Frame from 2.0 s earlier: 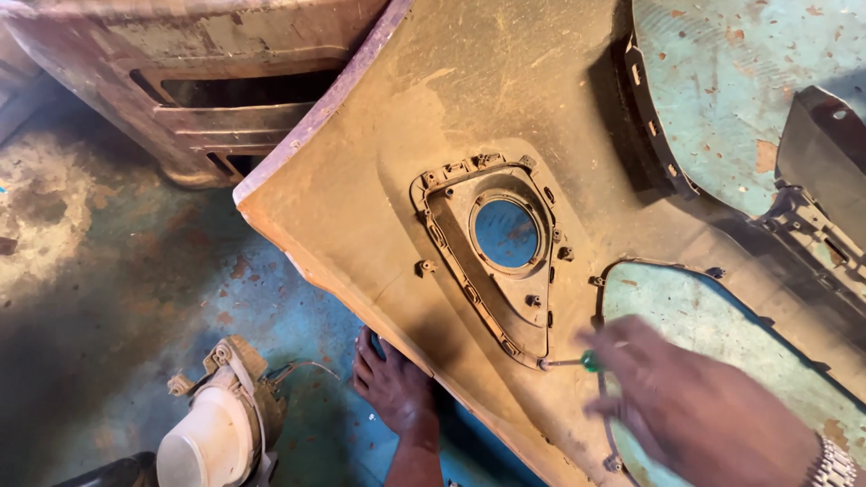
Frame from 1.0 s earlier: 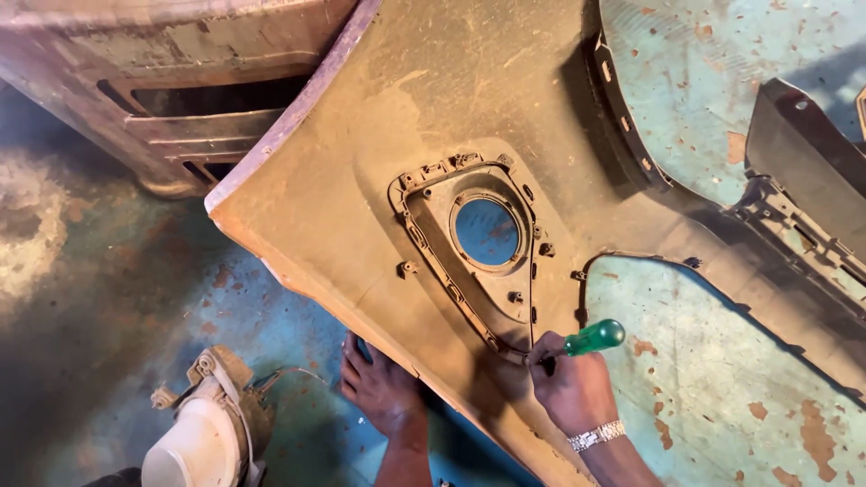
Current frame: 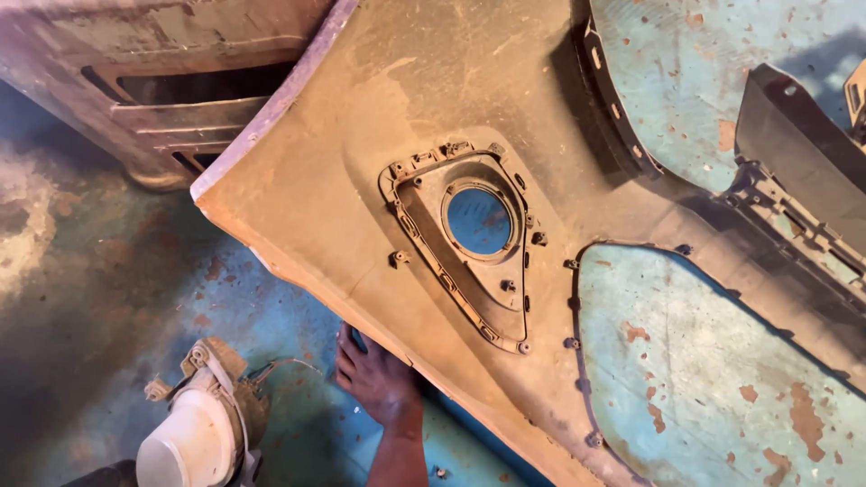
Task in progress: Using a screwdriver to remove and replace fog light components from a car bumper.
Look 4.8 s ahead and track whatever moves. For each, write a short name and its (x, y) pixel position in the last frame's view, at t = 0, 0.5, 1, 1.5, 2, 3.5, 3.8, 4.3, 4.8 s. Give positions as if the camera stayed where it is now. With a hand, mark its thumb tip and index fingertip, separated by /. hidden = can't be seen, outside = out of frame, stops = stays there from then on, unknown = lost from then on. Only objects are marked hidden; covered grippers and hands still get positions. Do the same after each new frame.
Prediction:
green-handled screwdriver: (596, 378) (620, 415) (643, 451) (565, 408) hidden (562, 405) (571, 427) (562, 410) outside
dusty car bumper: (582, 210) (582, 210) (582, 210) (582, 210) (582, 210) (603, 230) (572, 229) (597, 226) (634, 229)
left hand: (392, 339)/(360, 319) (394, 338)/(361, 317) (393, 338)/(362, 324) (390, 337)/(359, 322) (394, 334)/(360, 317) (489, 431)/(460, 386) (467, 422)/(437, 386) (461, 396)/(418, 369) (423, 378)/(447, 403)

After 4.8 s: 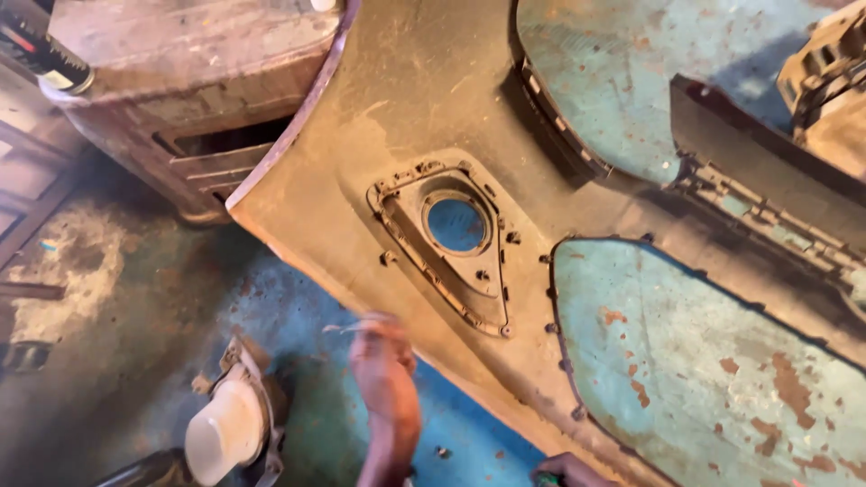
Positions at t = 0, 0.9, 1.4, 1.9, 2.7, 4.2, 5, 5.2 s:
green-handled screwdriver: (545, 479) (554, 434) (547, 449) (557, 454) (532, 364) (521, 366) (496, 361) (494, 356)
left hand: (388, 330)/(408, 348) (550, 433)/(529, 426) (536, 456)/(543, 426) (501, 454)/(508, 447) (436, 347)/(402, 325) (440, 363)/(409, 326) stops
right hand: (546, 477)/(540, 470) (562, 461)/(567, 427) (554, 471)/(557, 434) (585, 479)/(580, 457) (541, 380)/(541, 368) (529, 384)/(517, 358) (508, 422)/(500, 360) (504, 412)/(497, 365)

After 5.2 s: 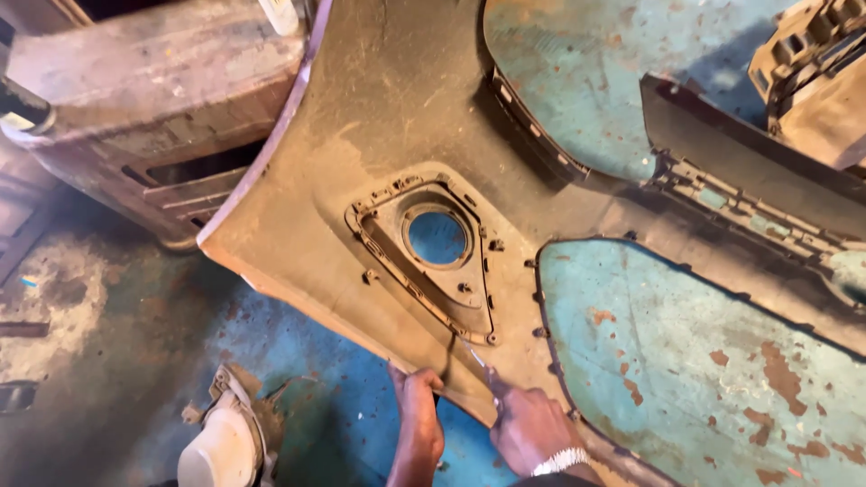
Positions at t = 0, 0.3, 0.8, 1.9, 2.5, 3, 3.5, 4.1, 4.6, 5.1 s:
green-handled screwdriver: (489, 369) (488, 370) (516, 366) (504, 352) (495, 354) (522, 360) (517, 356) (511, 376) (522, 358) (513, 337)
left hand: (436, 383)/(407, 348) (435, 380)/(404, 351) (378, 358)/(430, 335) (450, 365)/(420, 350) (452, 388)/(419, 357) (446, 373)/(417, 351) (447, 376)/(430, 360) (444, 379)/(441, 378) (444, 380)/(441, 372) (441, 377)/(422, 360)
right hand: (502, 426)/(492, 378) (507, 407)/(491, 367) (533, 389)/(516, 359) (520, 376)/(513, 362) (509, 377)/(516, 379) (534, 381)/(521, 361) (536, 378)/(518, 353) (524, 378)/(518, 387) (532, 368)/(518, 355) (533, 351)/(514, 342)

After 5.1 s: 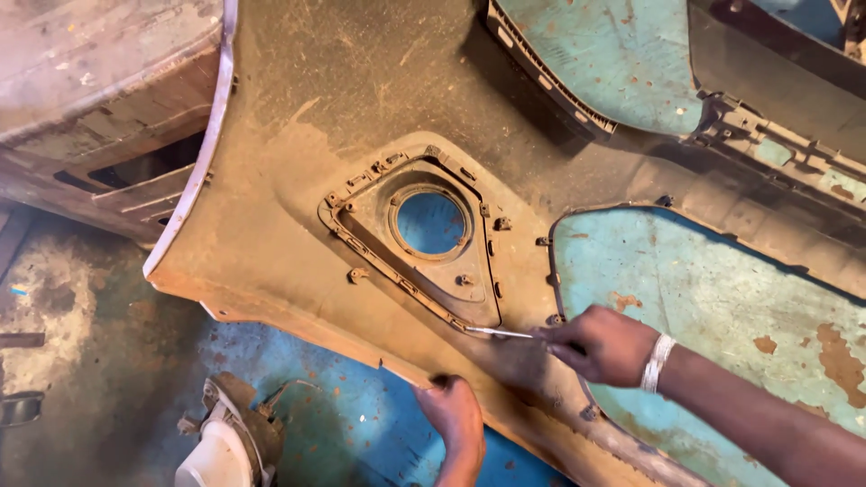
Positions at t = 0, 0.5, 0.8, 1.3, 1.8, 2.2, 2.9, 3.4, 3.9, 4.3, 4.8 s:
green-handled screwdriver: (529, 335) (523, 351) (524, 350) (522, 373) (515, 352) (531, 352) (523, 346) (508, 362) (545, 379) (493, 341) (483, 339)
dusty car bumper: (551, 179) (552, 170) (556, 179) (557, 175) (552, 174) (557, 174) (535, 200) (535, 200) (538, 190) stops
left hand: (450, 374)/(430, 355) (456, 379)/(424, 355) (455, 377)/(427, 357) (452, 371)/(423, 353) (454, 373)/(421, 354) (463, 365)/(418, 365) (526, 356)/(528, 334) (466, 366)/(431, 352) (349, 343)/(365, 324) (361, 334)/(360, 314) (385, 328)/(352, 310)
right hand: (553, 353)/(531, 340) (540, 363)/(529, 352) (555, 377)/(524, 345) (536, 378)/(520, 378) (530, 362)/(526, 357) (522, 331)/(532, 322) (529, 299)/(506, 307) (513, 296)/(532, 323) (547, 398)/(545, 372) (499, 362)/(496, 332) (491, 354)/(479, 326)

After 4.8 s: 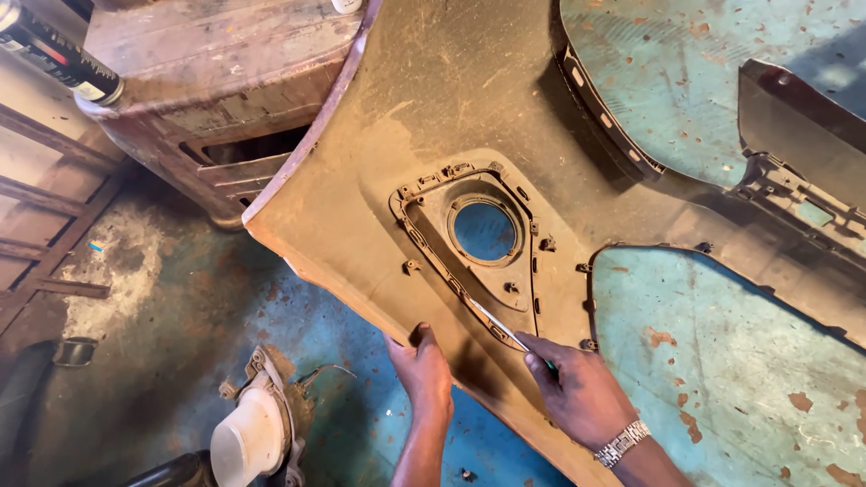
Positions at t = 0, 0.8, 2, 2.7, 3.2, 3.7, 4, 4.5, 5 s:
green-handled screwdriver: (520, 344) (510, 338) (506, 310) (487, 305) (506, 341) (493, 332) (491, 331) (508, 351) (510, 342)
dusty car bumper: (589, 215) (590, 216) (586, 215) (588, 203) (599, 216) (611, 205) (614, 198) (608, 199) (598, 200)
right hand: (527, 357)/(517, 332) (520, 356)/(514, 332) (515, 319)/(509, 310) (512, 343)/(501, 306) (510, 355)/(500, 327) (513, 366)/(498, 334) (512, 377)/(493, 331) (518, 369)/(506, 337) (526, 368)/(510, 337)

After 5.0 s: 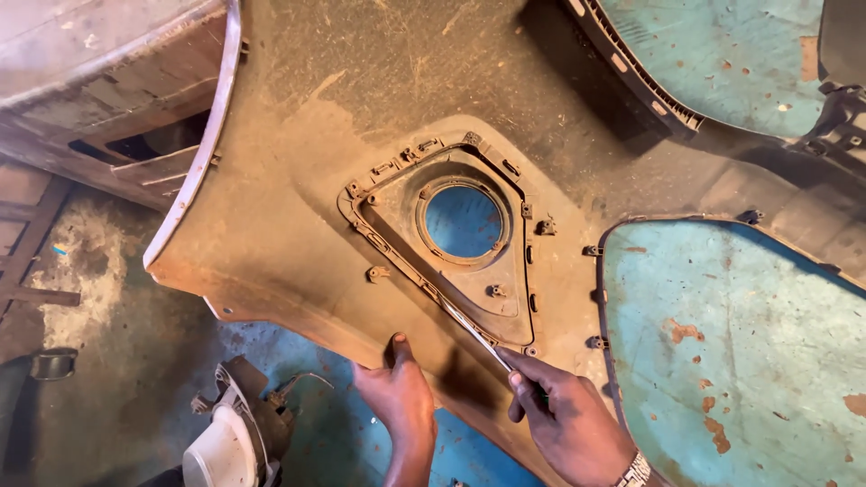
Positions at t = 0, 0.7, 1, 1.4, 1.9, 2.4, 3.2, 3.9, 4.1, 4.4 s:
green-handled screwdriver: (495, 354) (487, 334) (493, 355) (494, 350) (480, 302) (488, 266) (480, 251) (513, 334) (490, 342) (513, 312)
dusty car bumper: (599, 184) (601, 185) (600, 185) (594, 188) (592, 196) (583, 188) (584, 167) (595, 188) stops
right hand: (514, 387)/(497, 347) (530, 390)/(500, 330) (500, 376)/(498, 359) (509, 377)/(513, 363) (498, 317)/(499, 307) (499, 276)/(506, 269) (500, 253)/(516, 244) (541, 346)/(551, 348) (521, 378)/(529, 380) (536, 321)/(548, 322)

